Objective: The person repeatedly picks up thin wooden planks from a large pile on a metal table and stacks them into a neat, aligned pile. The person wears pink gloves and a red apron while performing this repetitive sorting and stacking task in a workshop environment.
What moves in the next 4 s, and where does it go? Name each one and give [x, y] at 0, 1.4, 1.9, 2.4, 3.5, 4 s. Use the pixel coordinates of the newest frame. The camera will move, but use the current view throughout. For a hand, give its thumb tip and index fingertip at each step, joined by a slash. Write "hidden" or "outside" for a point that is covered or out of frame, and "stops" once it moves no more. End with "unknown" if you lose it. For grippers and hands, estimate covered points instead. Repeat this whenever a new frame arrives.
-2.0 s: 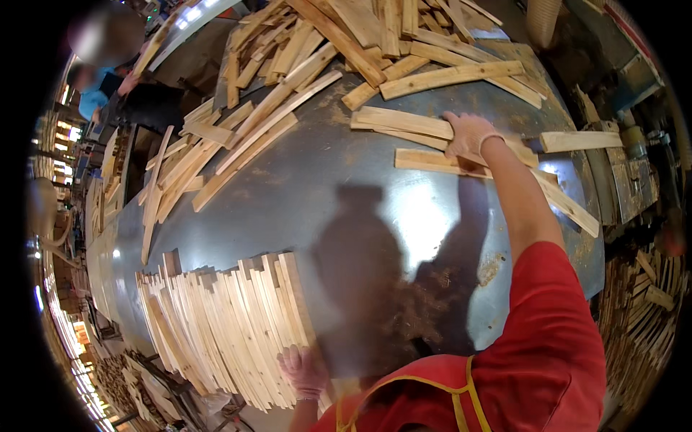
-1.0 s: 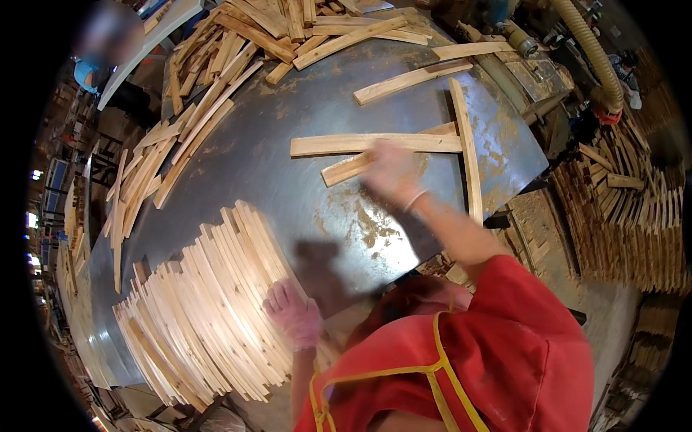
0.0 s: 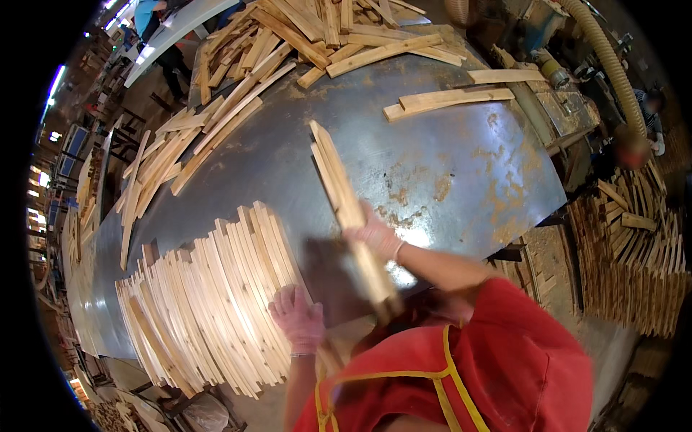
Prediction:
bunch of pale wooden planks: [351, 216] [306, 267] [306, 267] hidden hidden hidden
pair of pale wooden planks: [452, 99] [453, 174] [357, 243] [330, 271] hidden hidden
thick bundle of pale planks: hidden hidden hidden [315, 278] [311, 180] [323, 278]
left hand: [317, 309]/[296, 288] [329, 303]/[309, 279] [320, 330]/[292, 318] [330, 363]/[331, 358] [271, 258]/[216, 248] [311, 326]/[302, 312]
right hand: [343, 236]/[360, 201] [453, 193]/[442, 160] [345, 231]/[348, 210] [319, 237]/[327, 215] [316, 202]/[312, 156] [366, 276]/[360, 246]

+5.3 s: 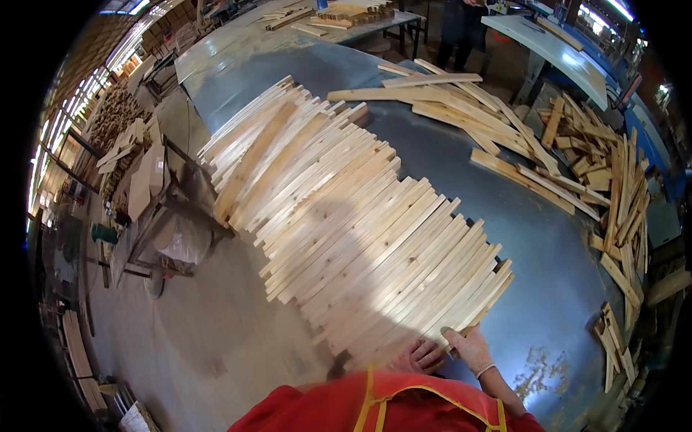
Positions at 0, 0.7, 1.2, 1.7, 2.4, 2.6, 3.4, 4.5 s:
thick bundle of pale planks: [443, 297] [314, 180] [315, 180] hidden hidden hidden hidden hidden
row of aligned planks: [341, 227] [268, 144] stops
long tan wooden plank: [432, 80] [432, 80] [432, 80] [435, 70] [426, 64] [419, 86] [391, 205] hidden
long pale wooden plank: hidden [517, 111] [517, 111] [513, 109] [519, 120] [523, 195] [398, 209] hidden
wide tan wooden plank: [384, 95] [384, 95] [384, 95] [384, 95] [384, 95] [384, 95] [384, 95] [369, 131]
bunch of tan wooden planks: hidden hidden hidden [455, 184] [455, 184] [455, 184] [455, 184] [472, 286]
left hand: [414, 342]/[424, 336] [310, 202]/[307, 175] [302, 205]/[306, 180] [397, 89]/[400, 73] [389, 83]/[402, 71] [371, 115]/[384, 97] [355, 253]/[347, 245] [376, 123]/[366, 112]
right hand: [443, 331]/[466, 321] [308, 196]/[326, 193] [532, 153]/[547, 147] [540, 170]/[555, 156] [563, 214]/[561, 187] [547, 306]/[552, 270] [389, 253]/[392, 235] [458, 282]/[463, 273]

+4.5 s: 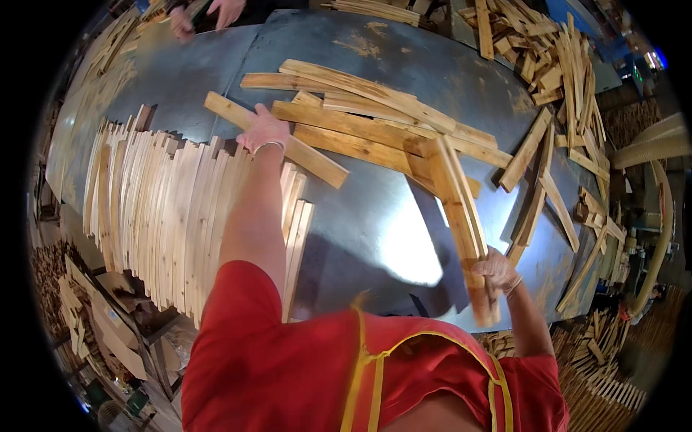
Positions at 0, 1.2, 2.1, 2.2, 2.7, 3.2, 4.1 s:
wide tan wooden plank: [279, 138] [278, 138] [287, 107] [338, 137] [319, 241] [324, 248] hidden
bunch of tan wooden planks: [463, 227] [300, 246] hidden hidden hidden hidden hidden
pale wooden plank: hidden hidden [554, 211] [550, 205] [504, 200] [328, 249] hidden
golden brown wooden plank: hidden [363, 199] [363, 199] [363, 199] [363, 199] [363, 199] [334, 258]
left hand: [280, 122]/[259, 114] [311, 246]/[292, 218] [286, 144]/[298, 133] [322, 175]/[336, 167] [306, 323]/[298, 305] [322, 315]/[310, 295] [322, 316]/[312, 299]
right hand: [471, 265]/[465, 244] [432, 122]/[439, 97] [509, 163]/[517, 137] [497, 185]/[500, 154] [502, 230]/[498, 220] [344, 259]/[351, 234] [386, 185]/[390, 161]

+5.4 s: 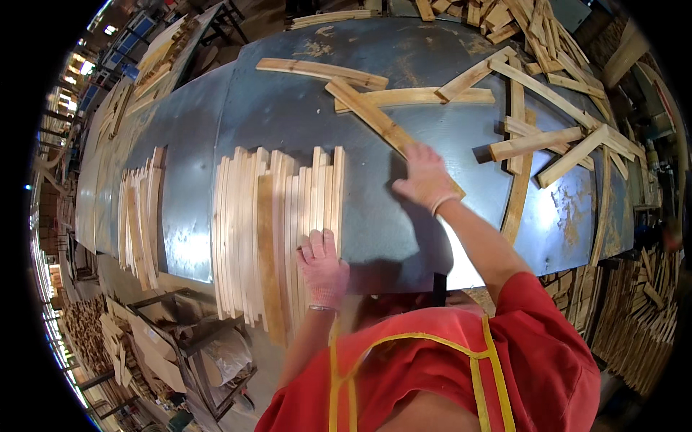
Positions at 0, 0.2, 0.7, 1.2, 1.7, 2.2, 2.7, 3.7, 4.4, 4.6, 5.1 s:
golden brown wooden plank: [269, 254] [269, 254] [269, 254] [260, 230] [289, 209] hidden hidden hidden hidden hidden hidden
knotty brown wooden plank: [391, 132] [381, 159] [348, 211] hidden hidden hidden hidden hidden hidden hidden hidden
pale wooden plank: [416, 96] [416, 96] [411, 99] [358, 190] [350, 225] hidden hidden hidden hidden hidden hidden
pair of pale wooden planks: hidden hidden hidden [575, 166] [575, 166] [565, 156] [532, 152] [350, 230] hidden hidden hidden
long brown wooden plank: [519, 189] [519, 189] [519, 189] [519, 189] [519, 189] [519, 189] [519, 189] [519, 189] [450, 163] [422, 182] [358, 225]
reddish tan wooden plank: hidden hidden hidden hidden hidden [574, 127] [574, 127] [466, 92] [498, 108] [430, 178] [368, 219]
pair of tan wooden planks: hidden hidden hidden hidden hidden hidden hidden hidden [553, 128] [553, 128] [543, 118]
left hand: [344, 258]/[327, 230] [378, 233]/[362, 212] [349, 283]/[335, 268] [274, 274]/[256, 271] [291, 261]/[268, 241] [377, 244]/[363, 210] [454, 247]/[448, 217] [367, 254]/[345, 230] [437, 225]/[424, 211] [438, 239]/[421, 229] [379, 254]/[360, 230]
right hand: [398, 187]/[404, 164] [394, 197]/[393, 172] [425, 108]/[423, 96] [342, 210]/[347, 200] [350, 239]/[352, 239] [562, 168]/[565, 150] [530, 161]/[524, 137] [499, 133]/[502, 114] [515, 160]/[514, 149] [439, 261]/[442, 255] [536, 141]/[551, 131]

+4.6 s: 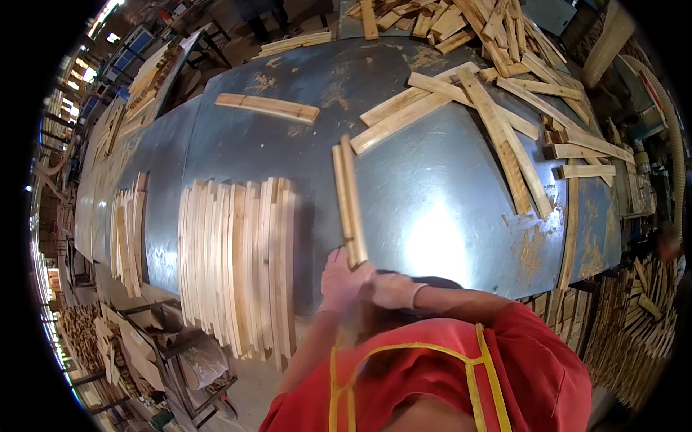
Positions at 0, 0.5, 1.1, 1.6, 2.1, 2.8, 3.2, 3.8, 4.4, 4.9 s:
long brown wooden plank: [343, 211] [289, 250] hidden hidden hidden hidden hidden hidden hidden hidden
reddish tan wooden plank: [355, 205] [299, 245] hidden hidden hidden hidden hidden hidden hidden hidden
pair of tan wooden planks: [505, 140] [493, 128] [458, 125] [386, 226] [320, 231] hidden hidden hidden hidden hidden
pale wooden plank: [402, 119] [402, 119] [421, 132] [364, 239] [309, 238] hidden hidden hidden hidden hidden
pair of long pale planks: hidden hidden [492, 113] [492, 113] [492, 113] [433, 157] [342, 246] [324, 242] hidden hidden
tan wooden plank: hidden hidden hidden hidden hidden [517, 128] [517, 128] [509, 142] [447, 63] [440, 69]
pair of pale wooden planks: hidden hidden hidden hidden [504, 124] [504, 124] [504, 124] [504, 124] [496, 113] [498, 139]
left hand: [361, 266]/[347, 255] [311, 277]/[289, 256] [402, 182]/[388, 162] [367, 326]/[360, 302] [319, 299]/[306, 279] [346, 298]/[319, 267] [339, 303]/[327, 282] [412, 250]/[401, 214] [360, 171]/[357, 142] [405, 146]/[388, 130]
right hand: [364, 288]/[375, 281] [487, 155]/[508, 142] [473, 156]/[478, 135] [378, 257]/[388, 244] [418, 155]/[423, 134] [422, 181]/[428, 160] [404, 229]/[402, 209] [479, 155]/[471, 137] [501, 110]/[505, 100] [492, 145]/[500, 130]

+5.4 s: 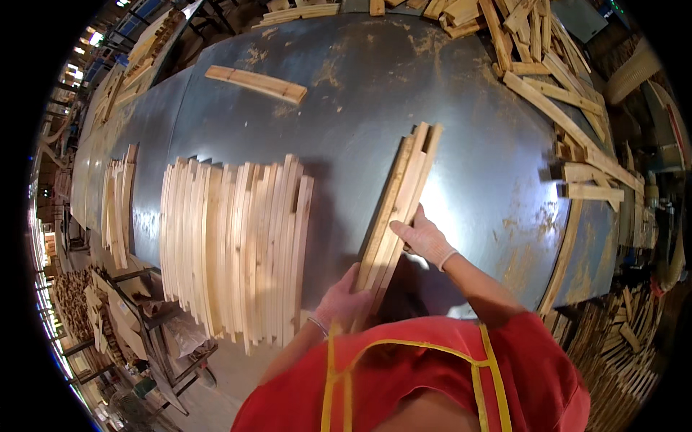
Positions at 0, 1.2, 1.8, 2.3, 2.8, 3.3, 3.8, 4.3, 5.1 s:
pair of pale wooden planks: [405, 216] [314, 251] hidden hidden hidden hidden hidden hidden hidden
golden brown wooden plank: hidden [369, 176] [223, 249] [215, 263] [215, 263] hidden hidden hidden hidden
pale wooden plank: [589, 175] [512, 157] [333, 266] [322, 263] [322, 263] [322, 263] hidden hidden hidden
rough brown wooden plank: hidden hidden hidden hidden [254, 268] [297, 179] [316, 238] [562, 139] hidden
tan wooden plank: hidden hidden hidden hidden hidden hidden [547, 222] [566, 199] [475, 218]
left hand: [368, 293]/[354, 264] [377, 251]/[357, 226] [233, 291]/[213, 275] [260, 323]/[255, 323] [245, 342]/[255, 334] [283, 299]/[248, 270] [299, 296]/[289, 272] [224, 282]/[205, 267] [411, 268]/[403, 242]
right hand: [392, 227]/[409, 208] [527, 169]/[517, 141] [335, 232]/[347, 215] [447, 203]/[454, 180] [457, 183]/[459, 160] [330, 278]/[327, 252] [346, 293]/[338, 273] [526, 199]/[518, 182] [500, 184]/[508, 161]

